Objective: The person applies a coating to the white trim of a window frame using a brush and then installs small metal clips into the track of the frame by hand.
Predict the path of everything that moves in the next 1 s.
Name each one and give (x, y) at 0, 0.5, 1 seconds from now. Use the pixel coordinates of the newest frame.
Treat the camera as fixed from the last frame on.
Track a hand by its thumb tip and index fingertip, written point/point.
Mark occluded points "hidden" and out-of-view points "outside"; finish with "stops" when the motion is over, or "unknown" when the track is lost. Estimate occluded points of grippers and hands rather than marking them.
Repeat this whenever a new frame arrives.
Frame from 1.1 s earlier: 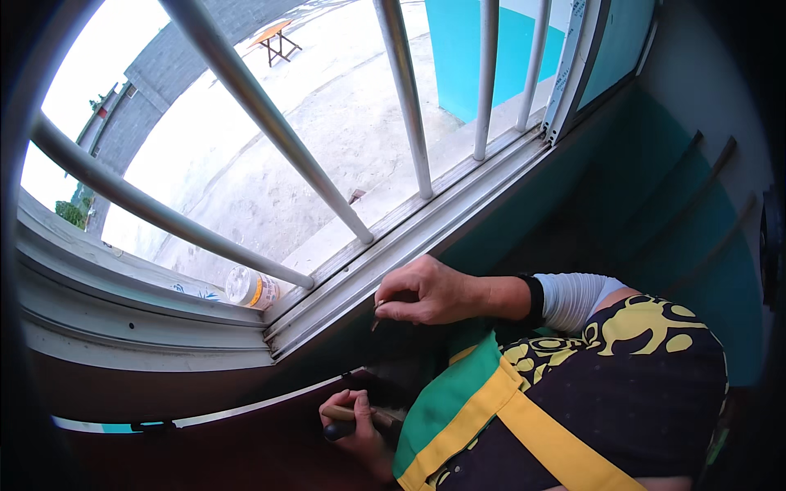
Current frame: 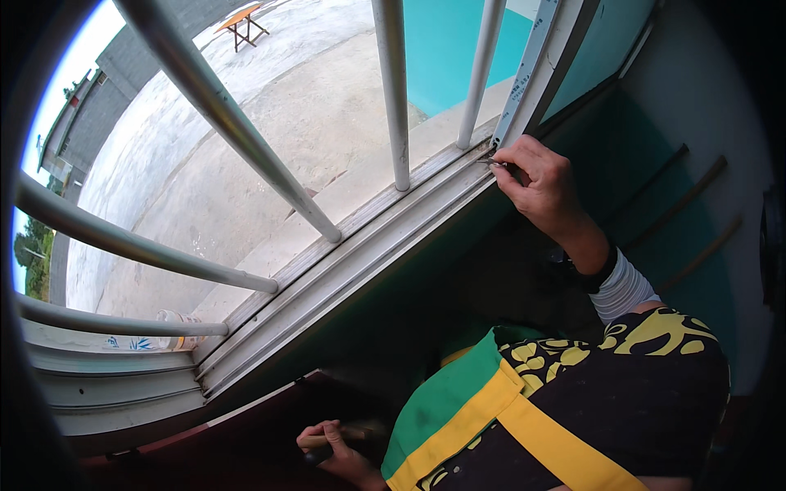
wooden-handled brush bunched with a dark-handled tool: (334, 439) (364, 407) hidden
left hand: (326, 423)/(321, 428) (362, 390)/(353, 395) (352, 393)/(342, 399)
right hand: (495, 168)/(500, 161) (518, 168)/(523, 169) (507, 164)/(514, 167)

